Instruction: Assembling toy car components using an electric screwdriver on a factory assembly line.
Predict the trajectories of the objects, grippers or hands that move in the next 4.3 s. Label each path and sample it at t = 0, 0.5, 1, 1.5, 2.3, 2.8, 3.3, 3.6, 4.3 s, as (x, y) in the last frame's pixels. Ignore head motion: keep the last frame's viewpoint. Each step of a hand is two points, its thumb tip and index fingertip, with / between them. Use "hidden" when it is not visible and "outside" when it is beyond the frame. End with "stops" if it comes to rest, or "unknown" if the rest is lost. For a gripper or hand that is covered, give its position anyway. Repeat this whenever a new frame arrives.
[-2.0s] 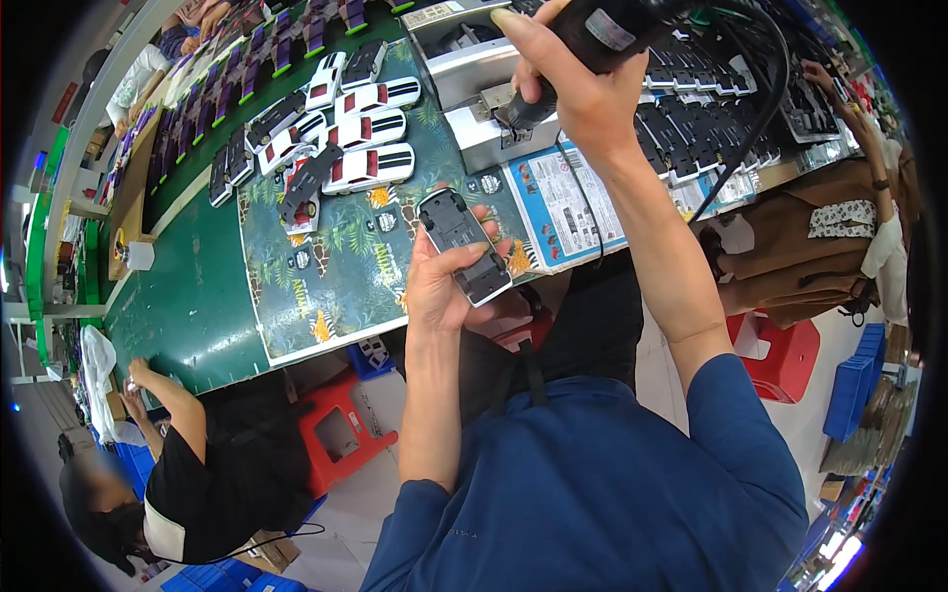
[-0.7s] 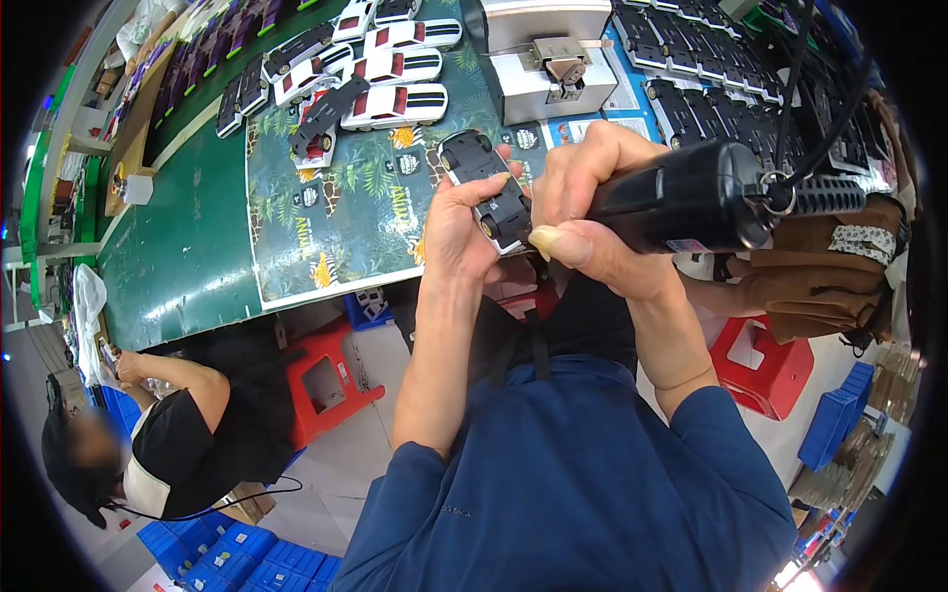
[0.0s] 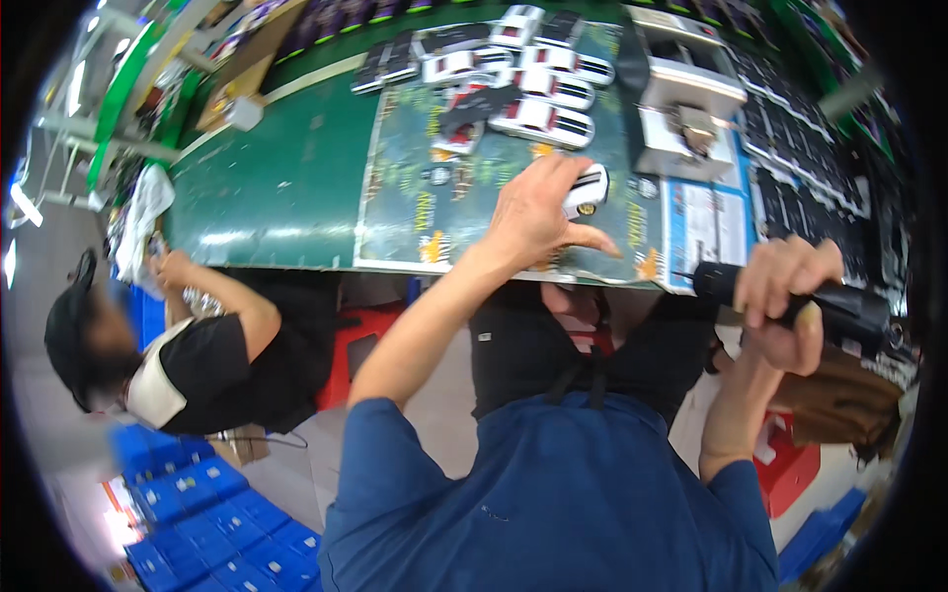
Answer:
black electric screwdriver: (792, 300) (769, 279) (844, 378) (839, 365) (823, 199) (782, 110) (783, 119) (773, 160) (720, 171)
white toy car with black underside: (570, 194) (227, 206) stops
white toy car with black underside: (773, 204) (773, 204) (773, 204) (763, 214) (592, 217) (605, 218) (605, 219) (610, 223) (610, 227)
left hand: (600, 246)/(577, 173) (407, 254)/(362, 193) (734, 225)/(721, 194) (769, 223)/(741, 179) (616, 206)/(612, 193) (624, 212)/(620, 198) (621, 210)/(621, 198) (622, 208)/(625, 197) (634, 223)/(635, 204)
right hand: (801, 320)/(796, 281) (776, 281)/(771, 262) (828, 401)/(842, 364) (852, 384)/(849, 353) (838, 168)/(831, 165) (733, 66)/(743, 78) (746, 78)/(747, 87) (734, 114)/(732, 112) (684, 143)/(700, 151)

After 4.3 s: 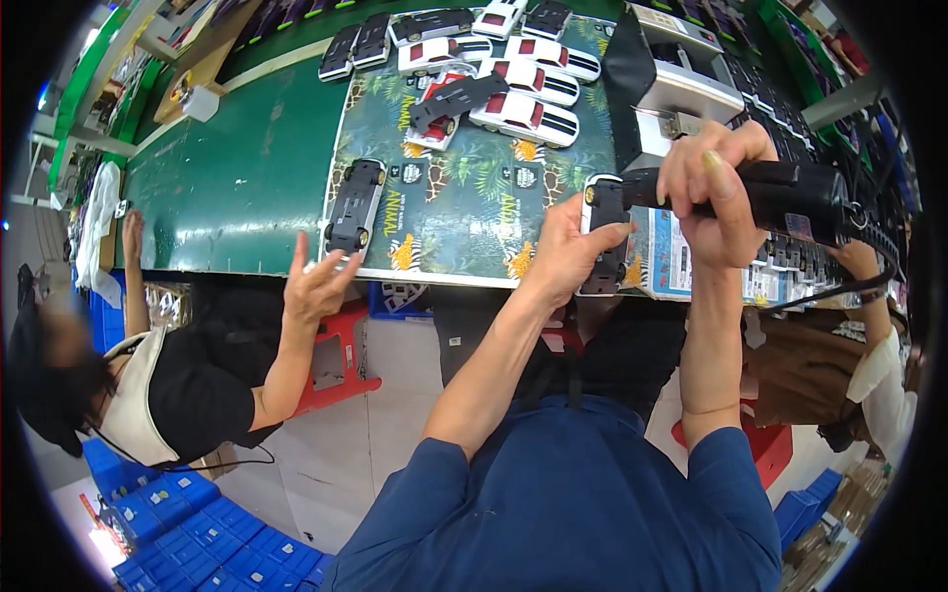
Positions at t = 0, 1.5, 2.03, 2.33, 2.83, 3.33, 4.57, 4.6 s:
black electric screwdriver: (741, 195) (797, 158) (757, 249) (748, 250) (738, 270) (786, 310) (746, 271) (746, 270)
white toy car with black underside: (603, 234) (578, 207) (577, 208) (574, 205) (578, 206) (349, 86) hidden hidden
white toy car with black underside: (355, 210) (355, 210) (355, 210) (355, 210) (355, 210) (355, 210) (423, 247) (425, 249)
left hand: (626, 230)/(626, 209) (596, 214)/(582, 172) (594, 216)/(581, 178) (586, 203)/(578, 176) (592, 196)/(587, 179) (378, 107)/(366, 76) (415, 217)/(407, 206) (418, 220)/(409, 207)
right hand: (708, 162)/(720, 171) (774, 119)/(767, 127) (721, 225)/(719, 225) (675, 238)/(698, 236) (694, 258)/(709, 252) (810, 313)/(796, 284) (754, 243)/(746, 242) (754, 243)/(746, 243)

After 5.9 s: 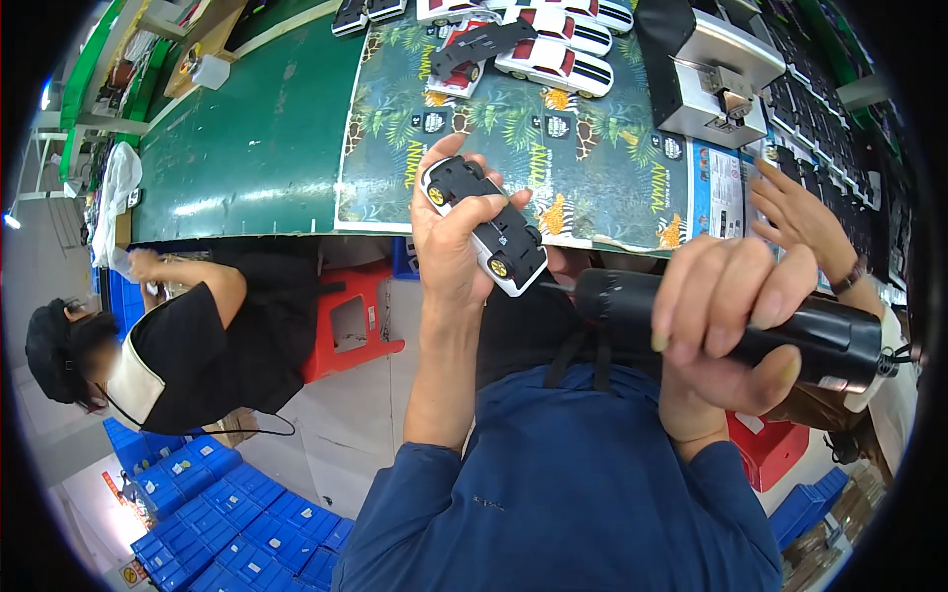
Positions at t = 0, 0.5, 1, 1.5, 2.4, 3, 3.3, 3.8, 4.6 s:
black electric screwdriver: (736, 324) (724, 325) (738, 334) (753, 332) (776, 353) (780, 334) (783, 322) (764, 361) (767, 365)
white toy car with black underside: (486, 225) (487, 226) (505, 224) (539, 229) (559, 220) (565, 218) (562, 222) (515, 238) (534, 233)
left hand: (495, 201)/(458, 140) (500, 197)/(471, 136) (532, 198)/(498, 125) (569, 195)/(539, 130) (597, 187)/(560, 116) (600, 183)/(564, 114) (587, 186)/(553, 121) (499, 187)/(491, 138) (483, 156)/(515, 133)
right hand: (795, 379)/(773, 306) (773, 392)/(751, 308) (759, 420)/(742, 321) (732, 397)/(737, 313) (738, 460)/(775, 355) (775, 396)/(789, 321) (748, 352)/(762, 298) (777, 462)/(799, 388) (759, 457)/(777, 377)

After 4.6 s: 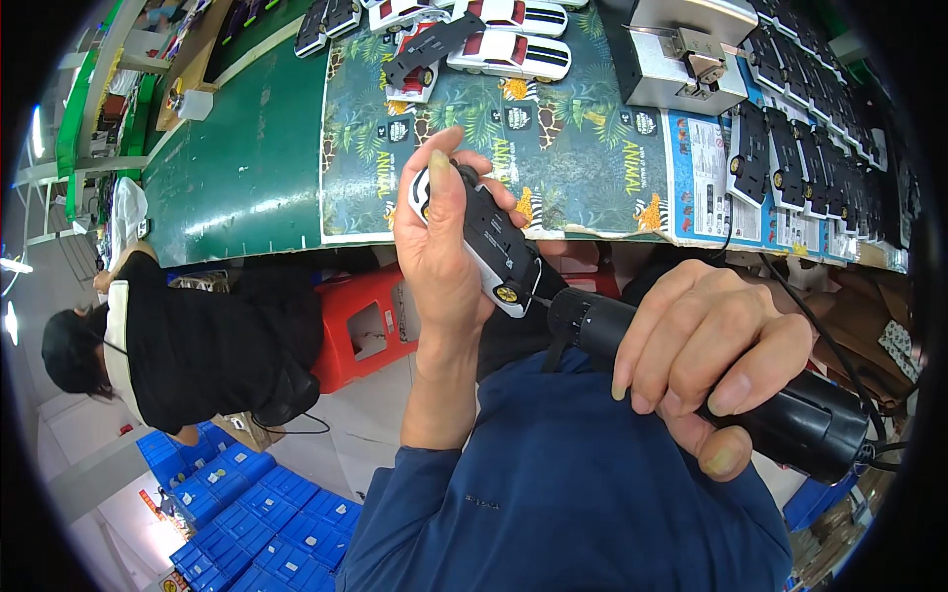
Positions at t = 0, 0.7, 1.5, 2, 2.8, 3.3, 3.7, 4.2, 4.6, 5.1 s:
black electric screwdriver: (714, 377) (705, 374) (782, 306) (764, 327) (760, 342) (774, 328) (770, 309) (749, 290) (740, 284) (793, 327)
white toy car with black underside: (481, 237) (498, 247) (496, 238) (510, 239) (521, 242) (485, 128) (383, 155) (193, 234) (145, 266) (145, 266)
white toy car with black underside: (748, 154) (748, 154) (748, 154) (748, 154) (748, 154) (748, 154) (748, 154) (748, 154) (748, 154) (779, 168)
left hand: (417, 171)/(458, 137) (449, 151)/(488, 131) (402, 151)/(501, 125) (393, 160)/(498, 124) (372, 173)/(504, 121) (499, 169)/(469, 88) (411, 185)/(398, 131) (268, 219)/(206, 209) (273, 210)/(234, 218) (376, 222)/(351, 208)
right hand: (699, 481)/(725, 394) (644, 433)/(699, 379) (855, 330)/(826, 267) (801, 402)/(788, 311) (784, 433)/(782, 342) (820, 399)/(810, 322) (817, 365)/(806, 289) (795, 312)/(780, 254) (788, 301)/(769, 249) (796, 365)/(801, 312)

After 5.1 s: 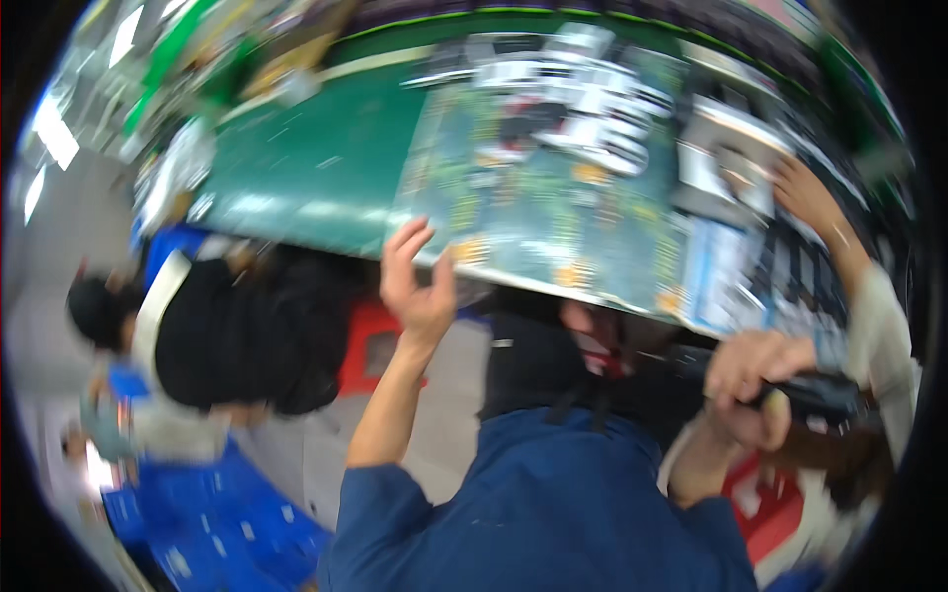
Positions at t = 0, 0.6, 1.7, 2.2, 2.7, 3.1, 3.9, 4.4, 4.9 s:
black electric screwdriver: (770, 382) (829, 465) (831, 189) (812, 153) (803, 247) (789, 253) (829, 258) (820, 172) (809, 293)
white toy car with black underside: (762, 259) (766, 263) (655, 263) (656, 265) (666, 272) (666, 273) (673, 266) (658, 248) (650, 241)
left hand: (445, 251)/(429, 233) (760, 263)/(727, 241) (646, 238)/(649, 235) (656, 248)/(657, 241) (670, 257)/(671, 245) (671, 264)/(671, 248) (656, 244)/(656, 230) (639, 258)/(631, 201) (638, 245)/(628, 197)
right hand: (771, 410)/(778, 371) (796, 487)/(821, 452) (796, 136)/(797, 145) (779, 115)/(779, 132) (767, 208)/(769, 202) (714, 211)/(735, 218) (801, 224)/(803, 219) (774, 126)/(780, 146) (790, 263)/(779, 259)

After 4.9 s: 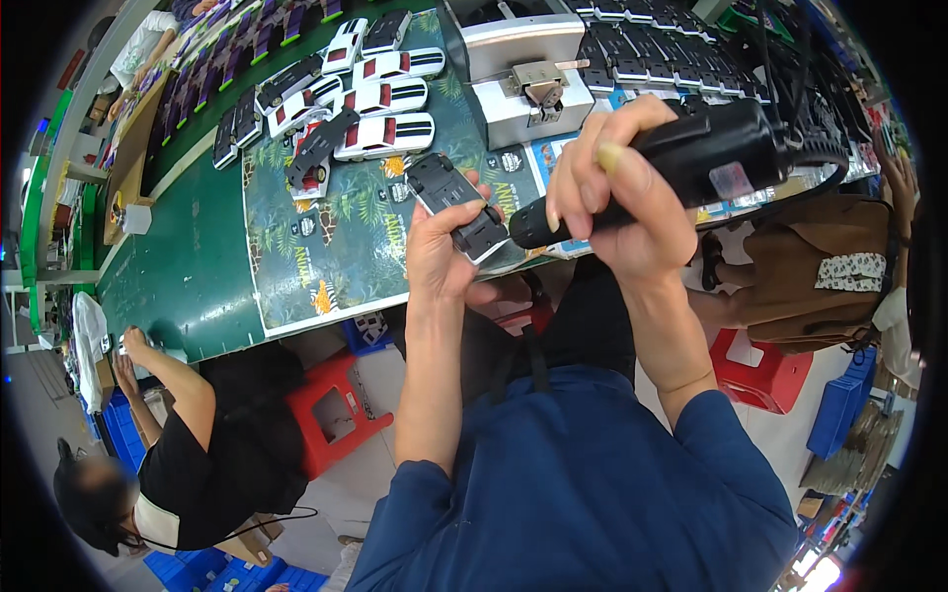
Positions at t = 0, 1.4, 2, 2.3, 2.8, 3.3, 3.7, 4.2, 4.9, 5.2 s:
black electric screwdriver: (659, 170) (613, 223) (647, 228) (706, 264) (822, 317) (812, 303) (728, 83) (595, 7) (613, 113) (594, 129)
white toy car with black underside: (458, 207) (405, 221) (158, 327) (137, 312) stops
white toy car with black underside: hidden hidden hidden hidden (674, 148) (660, 165) (494, 215) (482, 217) (488, 226) (487, 229)
left hand: (476, 207)/(448, 165) (493, 176)/(484, 173) (247, 309)/(191, 273) (389, 274)/(358, 245) (659, 133)/(608, 115) (640, 170)/(625, 163) (459, 183)/(468, 178) (477, 190)/(484, 187) (513, 199)/(501, 184) (519, 209)/(506, 189)
right hand: (611, 150)/(601, 151) (636, 218)/(618, 196) (670, 225)/(651, 205) (720, 282)/(706, 242) (805, 362)/(807, 316) (814, 326)/(800, 288) (663, 35)/(670, 40) outside/(536, 25) (519, 96)/(531, 106) (465, 150)/(504, 145)

